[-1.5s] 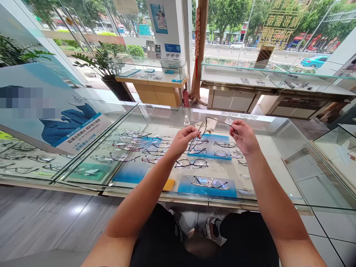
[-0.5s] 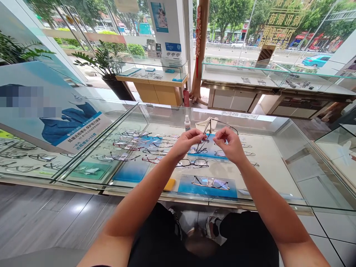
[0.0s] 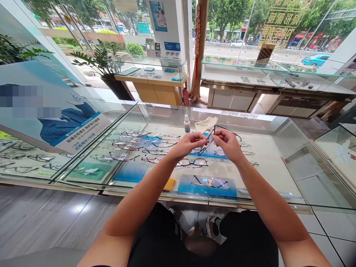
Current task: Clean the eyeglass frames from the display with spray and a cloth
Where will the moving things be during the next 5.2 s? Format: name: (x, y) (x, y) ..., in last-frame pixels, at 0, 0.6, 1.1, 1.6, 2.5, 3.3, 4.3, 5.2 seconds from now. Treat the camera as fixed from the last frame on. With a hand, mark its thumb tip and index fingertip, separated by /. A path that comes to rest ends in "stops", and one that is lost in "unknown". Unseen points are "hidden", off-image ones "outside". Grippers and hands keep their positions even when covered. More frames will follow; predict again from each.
thin metal-framed eyeglasses: (210, 136) (211, 126) (207, 136) (210, 127) (209, 132) (228, 123) (218, 128) (225, 126)
small spray bottle: (187, 124) (187, 124) (187, 124) (187, 124) (187, 124) (187, 120) (196, 132) (207, 136)
left hand: (208, 141)/(207, 143) (200, 131)/(198, 134) (191, 124)/(188, 126) (199, 128)/(196, 130) (206, 134)/(207, 136) (193, 125)/(191, 121) (199, 117)/(201, 136) (214, 131)/(206, 146)
right hand: (212, 136)/(213, 137) (218, 132)/(222, 137) (220, 131)/(224, 135) (221, 133)/(227, 127) (208, 140)/(206, 135) (224, 128)/(220, 129) (216, 135)/(212, 139) (225, 128)/(220, 129)

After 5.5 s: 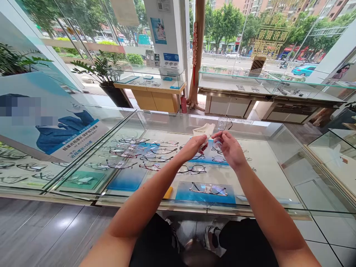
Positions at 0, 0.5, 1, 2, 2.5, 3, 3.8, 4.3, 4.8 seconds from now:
thin metal-framed eyeglasses: (221, 133) (226, 131) (226, 133) (229, 129) (231, 127) (235, 127) (221, 133) (210, 143) (210, 144)
small spray bottle: (204, 142) (179, 126) (177, 130) stops
beige cleaning cloth: (204, 130) (204, 130) (204, 130) (208, 131) (210, 129) (203, 117) (193, 138) (199, 136) (200, 142)
left hand: (207, 134)/(205, 147) (184, 131)/(182, 129) (179, 135)/(179, 131) (199, 137)/(204, 136) (205, 139)/(205, 139) (201, 112)/(197, 106) (198, 125)/(197, 131) (207, 135)/(195, 132) (206, 135)/(188, 143)
right hand: (222, 134)/(218, 136) (227, 132)/(223, 133) (226, 131)/(222, 133) (231, 128)/(226, 130) (232, 127)/(227, 129) (236, 126)/(231, 127) (224, 133)/(219, 136) (212, 144)/(209, 149) (211, 146)/(209, 153)

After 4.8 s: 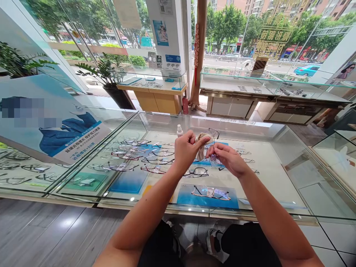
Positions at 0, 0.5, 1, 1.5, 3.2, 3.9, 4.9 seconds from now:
thin metal-framed eyeglasses: (212, 146) (212, 145) (211, 143) (208, 146) (214, 143) (209, 146) (225, 138)
beige cleaning cloth: (202, 145) (209, 140) (216, 137) (213, 142) hidden (215, 142) (209, 135)
left hand: (209, 137)/(191, 145) (209, 133)/(209, 151) (208, 135)/(212, 142) (209, 136)/(209, 141) unknown
right hand: (214, 148)/(212, 155) (214, 148)/(211, 155) (213, 147)/(208, 152) (208, 150)/(204, 157) (217, 145)/(213, 149) (209, 152)/(207, 151) (225, 140)/(221, 142)

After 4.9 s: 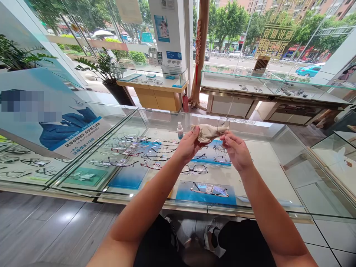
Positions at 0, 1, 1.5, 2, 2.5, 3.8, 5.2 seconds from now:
beige cleaning cloth: (209, 133) (218, 147) (218, 149) (218, 149) (219, 149) (216, 148) (213, 152)
left hand: (201, 126)/(208, 129) (216, 141)/(221, 146) (218, 143)/(221, 153) (217, 144)/(219, 150) (219, 146)/(220, 152) (220, 145)/(220, 144) (220, 143)/(219, 146)
right hand: (224, 137)/(221, 140) (223, 136)/(220, 139) (223, 137)/(219, 140) (221, 137)/(218, 140) (221, 138)/(218, 140) (218, 140)/(220, 142) (218, 141)/(220, 143)

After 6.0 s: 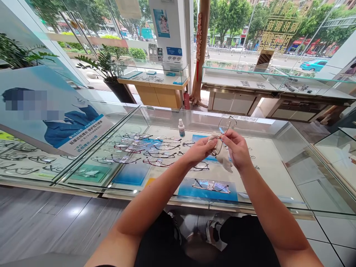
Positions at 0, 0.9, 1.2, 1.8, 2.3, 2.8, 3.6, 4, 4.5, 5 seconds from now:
thin metal-framed eyeglasses: (222, 134) (223, 134) (224, 133) (233, 132) (230, 140) (221, 145) (218, 135) (219, 93) (229, 82) (226, 84)
beige cleaning cloth: (220, 151) (216, 149) (220, 148) (202, 126) (207, 127) stops
left hand: (219, 139)/(219, 146) (221, 141)/(220, 145) (215, 132)/(216, 143) (204, 125)/(204, 122) (215, 137)/(208, 114) (227, 155)/(220, 133) (213, 134)/(203, 124) (215, 101)/(200, 85) (221, 90)/(205, 67) (217, 91)/(202, 65)
right hand: (221, 137)/(223, 140) (220, 137)/(221, 139) (225, 134)/(225, 136) (238, 128)/(236, 130) (233, 136)/(232, 139) (230, 149)/(231, 153) (242, 130)/(235, 129) (236, 104)/(244, 93) (244, 93)/(259, 74) (243, 92)/(258, 71)

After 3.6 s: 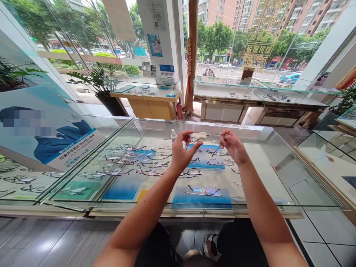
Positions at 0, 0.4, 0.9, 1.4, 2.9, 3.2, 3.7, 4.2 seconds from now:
thin metal-framed eyeglasses: (207, 142) (203, 107) (209, 99) (207, 100) (206, 100) (207, 99) (205, 98) (203, 97)
left hand: (202, 141)/(193, 132) (200, 113)/(187, 101) (203, 105)/(190, 89) (201, 106)/(187, 88) (201, 105)/(189, 92) (202, 106)/(191, 92) (201, 105)/(185, 88) (200, 104)/(184, 84)
right hand: (226, 136)/(222, 135) (217, 115)/(223, 106) (220, 107)/(231, 93) (220, 106)/(229, 91) stops

